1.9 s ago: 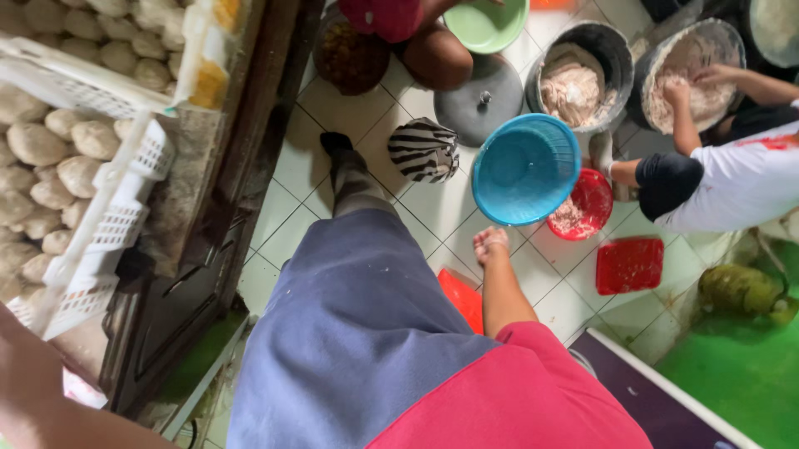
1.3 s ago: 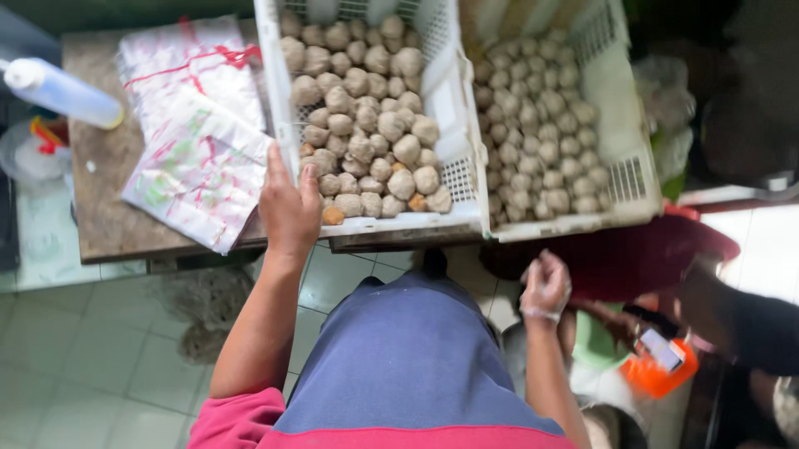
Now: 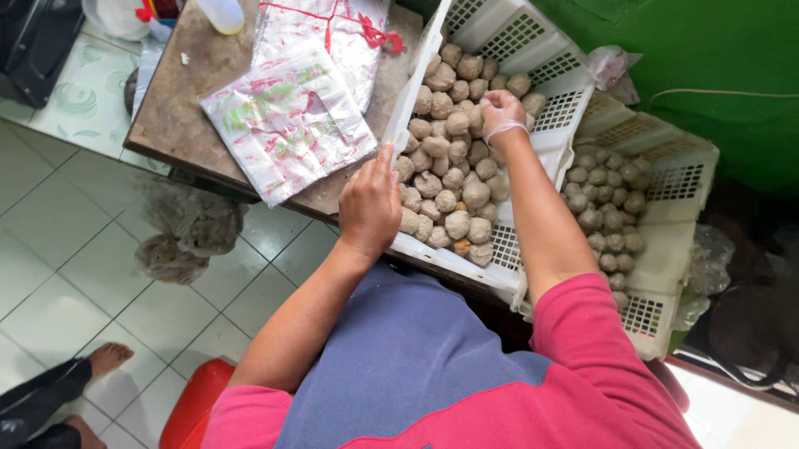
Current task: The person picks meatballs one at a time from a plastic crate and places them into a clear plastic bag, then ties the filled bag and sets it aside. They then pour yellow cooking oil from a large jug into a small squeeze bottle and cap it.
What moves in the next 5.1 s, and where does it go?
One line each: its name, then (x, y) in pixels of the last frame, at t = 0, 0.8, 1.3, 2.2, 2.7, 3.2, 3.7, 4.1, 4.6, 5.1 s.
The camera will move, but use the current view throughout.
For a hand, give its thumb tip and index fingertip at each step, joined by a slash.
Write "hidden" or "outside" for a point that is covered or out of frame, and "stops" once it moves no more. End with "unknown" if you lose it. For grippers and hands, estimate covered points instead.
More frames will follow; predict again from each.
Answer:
right hand: (473, 99)/(481, 91) (441, 239)/(444, 214) (426, 122)/(422, 108) (440, 198)/(433, 185) (450, 131)/(456, 111) (460, 125)/(461, 100) (444, 177)/(443, 157) (421, 162)/(415, 129) (413, 230)/(383, 208) (437, 223)/(424, 200)

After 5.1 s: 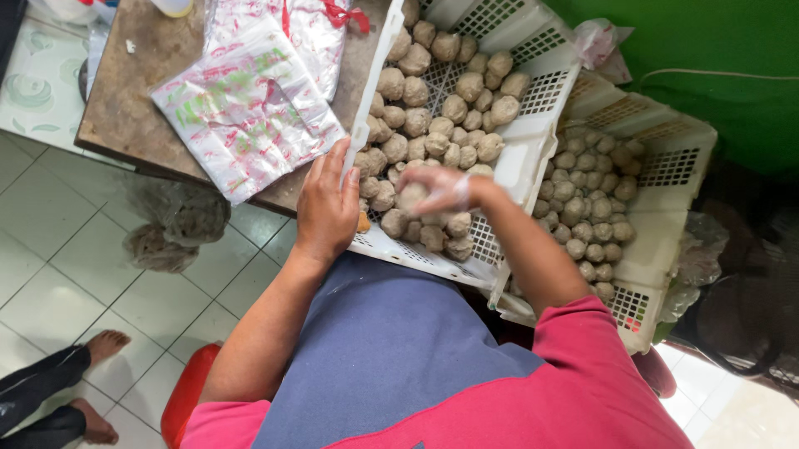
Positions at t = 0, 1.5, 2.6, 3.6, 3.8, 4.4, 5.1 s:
right hand: (414, 216)/(400, 192) (392, 174)/(395, 142) (381, 182)/(384, 150) (451, 99)/(475, 66) (389, 122)/(393, 88) (361, 200)/(353, 180) (362, 189)/(368, 169)

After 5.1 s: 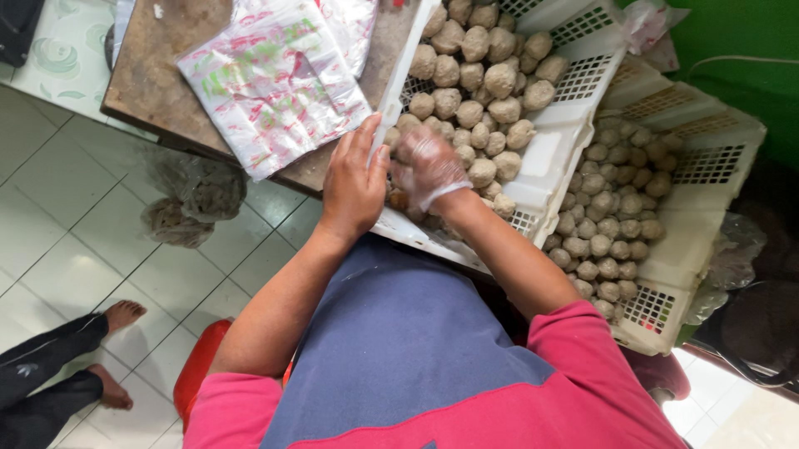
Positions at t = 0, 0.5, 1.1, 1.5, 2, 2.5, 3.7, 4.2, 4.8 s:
left hand: (383, 151)/(376, 114) (382, 148)/(373, 114) (380, 149)/(373, 116) (381, 148)/(374, 114) (382, 147)/(374, 115) (381, 150)/(374, 115) (381, 147)/(371, 123) (321, 156)/(316, 133) (347, 175)/(351, 152)
right hand: (385, 171)/(393, 151) (386, 190)/(376, 178) (461, 76)/(463, 57) (429, 134)/(418, 106) (424, 152)/(418, 148) (529, 104)/(531, 97) (478, 185)/(471, 180) (490, 178)/(508, 149) (559, 164)/(558, 160)

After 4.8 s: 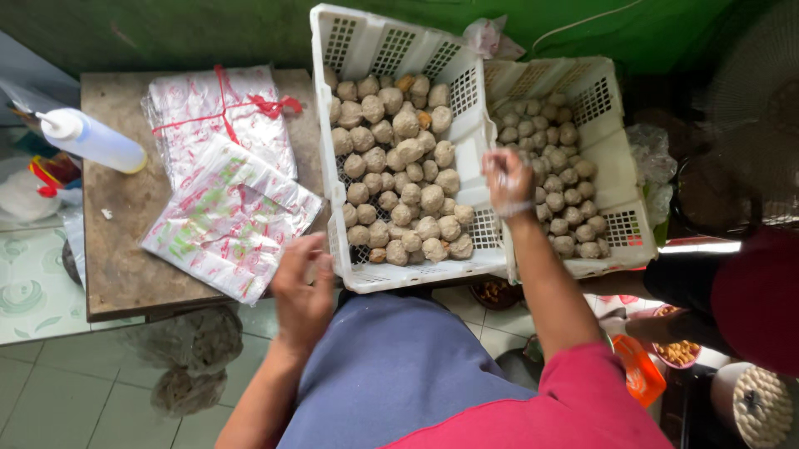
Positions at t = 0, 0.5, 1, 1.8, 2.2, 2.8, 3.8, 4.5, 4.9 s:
clear plastic bag with red print: hidden hidden hidden (457, 218) (408, 214) (425, 218) (318, 228) (252, 262) (191, 282)
bunch of clear plastic bags with red print: (491, 40) (488, 34) (484, 41) (483, 139) (437, 238) (524, 175) (454, 186) (456, 161) (504, 76)
left hand: (329, 258)/(321, 238) (406, 242)/(395, 220) (401, 233)/(390, 219) (418, 209)/(419, 194) (418, 200)/(425, 205) (370, 228)/(383, 235) (242, 248)/(243, 216) (258, 276)/(236, 248) (96, 393)/(122, 336)
right hand: (485, 160)/(483, 157) (480, 29)/(484, 19) (471, 45)/(471, 35) (483, 188)/(477, 156) (450, 224)/(471, 182) (563, 160)/(553, 160) (464, 228)/(473, 226) (451, 228)/(455, 227) (537, 101)/(545, 90)

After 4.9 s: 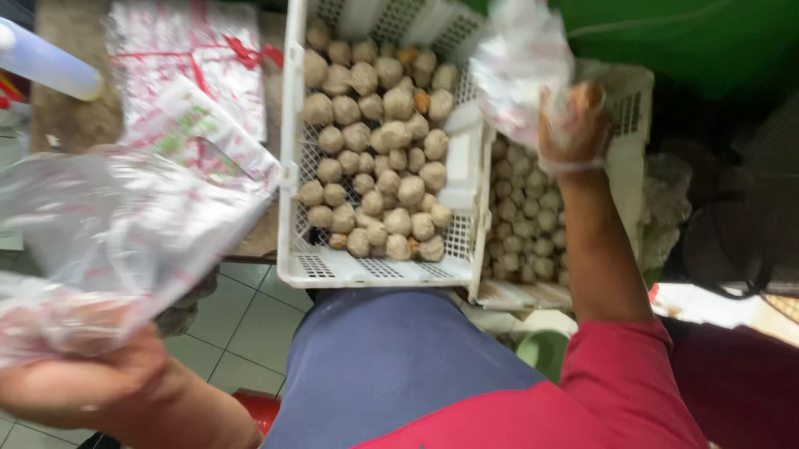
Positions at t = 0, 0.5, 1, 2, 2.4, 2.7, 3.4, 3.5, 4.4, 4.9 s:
clear plastic bag with red print: (112, 243) (231, 260) (312, 282) (331, 317) (383, 258) (362, 245) (332, 241) (320, 233) (420, 198) (425, 261)
bunch of clear plastic bags with red print: (522, 69) outside outside (503, 8) outside stops
left hand: outside/(20, 292) (278, 307)/(261, 267) (317, 309)/(334, 292) (298, 331)/(314, 300) (366, 245)/(379, 240) (351, 210)/(366, 191) (415, 277)/(400, 240) (413, 261)/(402, 232) (373, 227)/(359, 209) (462, 324)/(491, 315)
right hand: (556, 104)/(567, 93) (481, 39)/(501, 19) (490, 51)/(516, 24) (495, 63)/(507, 40) (431, 280)/(419, 185) (417, 250)/(411, 233) (432, 194)/(429, 205) (411, 205)/(410, 207) (476, 182)/(492, 173) (403, 261)/(379, 265)

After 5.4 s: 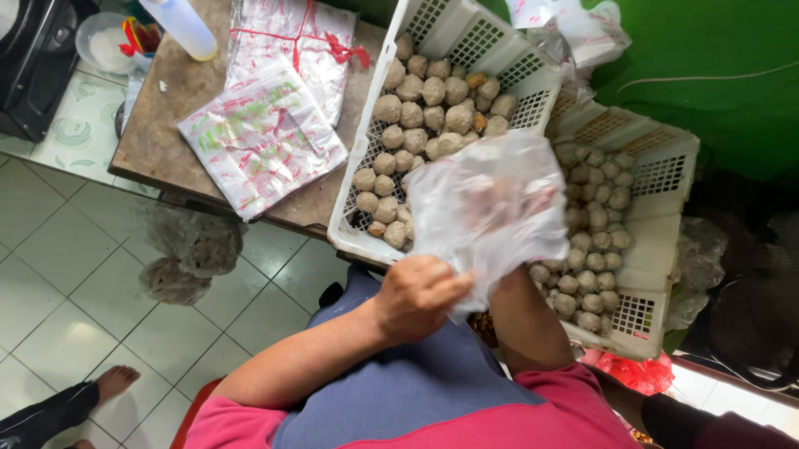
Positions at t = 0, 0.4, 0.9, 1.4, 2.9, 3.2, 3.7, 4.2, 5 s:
clear plastic bag with red print: (487, 210) (489, 227) (523, 226) (449, 197) (411, 208) (413, 208) (414, 213) (411, 211) (420, 220)
round grey meatball: hidden hidden hidden hidden hidden hidden (438, 150) (493, 215) (438, 225)
left hand: (457, 305)/(473, 289) (475, 339)/(517, 327) (512, 339)/(543, 328) (413, 292)/(378, 238) (381, 197)/(400, 165) (389, 200)/(401, 160) (386, 197)/(386, 192) (390, 197)/(389, 199) (396, 188)/(399, 178)
right hand: (479, 211)/(494, 173) (527, 198)/(532, 153) (563, 197)/(572, 153) (444, 220)/(451, 176) (457, 241)/(452, 233) (434, 273)/(430, 259) (441, 162)/(444, 140) (502, 193)/(480, 205) (438, 262)/(434, 224)

